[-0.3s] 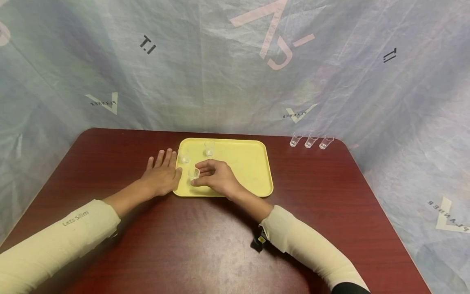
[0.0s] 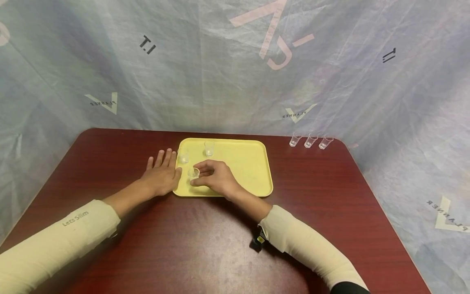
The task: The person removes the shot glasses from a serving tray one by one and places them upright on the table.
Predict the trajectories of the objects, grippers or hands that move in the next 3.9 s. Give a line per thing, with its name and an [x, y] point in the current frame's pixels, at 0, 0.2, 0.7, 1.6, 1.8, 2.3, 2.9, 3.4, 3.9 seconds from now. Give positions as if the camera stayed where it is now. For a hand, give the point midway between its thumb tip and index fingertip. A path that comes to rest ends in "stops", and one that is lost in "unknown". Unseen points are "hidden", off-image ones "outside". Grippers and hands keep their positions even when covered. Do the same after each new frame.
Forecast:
clear shot glass: [194, 176] [194, 177] [197, 180] [210, 182] [217, 182] [231, 181] [245, 178] [256, 175] [266, 172]
right hand: [192, 176] [192, 178] [194, 181] [208, 182] [215, 182] [230, 179] [244, 176] [256, 173] [266, 169]

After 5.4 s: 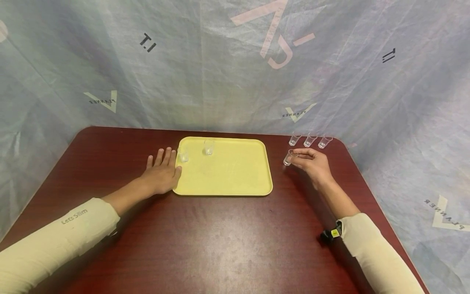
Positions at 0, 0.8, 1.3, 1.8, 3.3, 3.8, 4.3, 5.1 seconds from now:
clear shot glass: [289, 158] [294, 154] [296, 152] stops
right hand: [292, 155] [296, 151] [297, 149] [298, 149] [300, 157] [290, 158] [280, 157] [264, 155]

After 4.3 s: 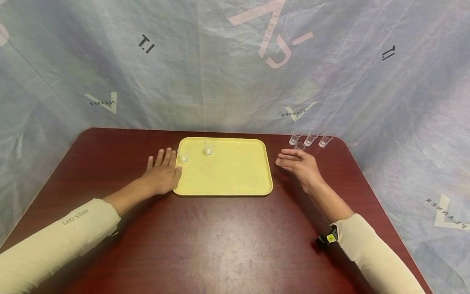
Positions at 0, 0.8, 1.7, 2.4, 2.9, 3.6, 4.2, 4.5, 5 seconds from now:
right hand: [280, 156] [264, 155] [246, 155] [234, 157] [224, 159] [215, 153] [212, 146] [208, 145] [206, 144]

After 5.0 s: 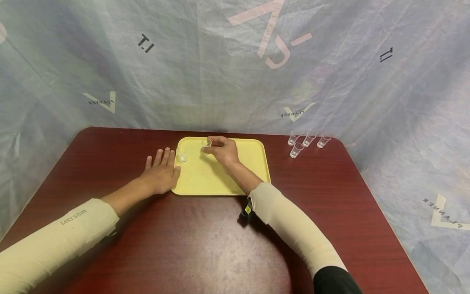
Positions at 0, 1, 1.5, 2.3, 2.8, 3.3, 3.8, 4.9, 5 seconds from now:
clear shot glass: [206, 145] [210, 153] [215, 158] [230, 163] [241, 164] [251, 163] [261, 162] [288, 162] [290, 162]
right hand: [205, 144] [209, 150] [214, 155] [230, 158] [242, 160] [252, 159] [265, 157] [290, 157] [292, 157]

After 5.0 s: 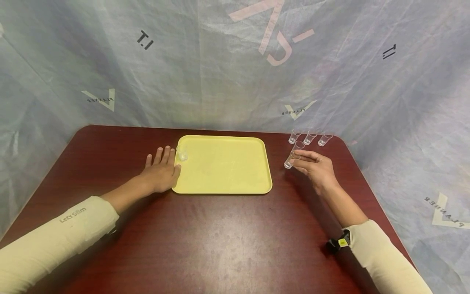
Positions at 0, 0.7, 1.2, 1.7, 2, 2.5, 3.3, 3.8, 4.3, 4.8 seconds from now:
clear shot glass: [291, 161] [304, 157] [310, 156] [312, 154] [312, 152] stops
right hand: [293, 155] [307, 152] [312, 150] [315, 149] [313, 147] [314, 145] [317, 149] [319, 155] [311, 161] [300, 163]

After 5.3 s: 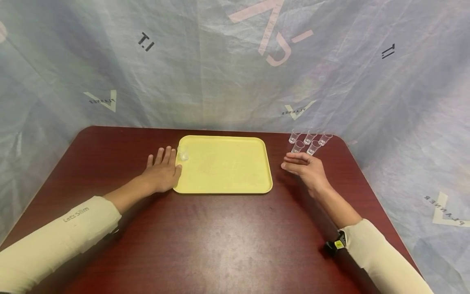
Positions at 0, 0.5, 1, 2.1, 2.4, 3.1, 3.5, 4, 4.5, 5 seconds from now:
right hand: [285, 159] [270, 157] [253, 160] [220, 157] [214, 157] [201, 152] [191, 153] [183, 151] [178, 150] [184, 151]

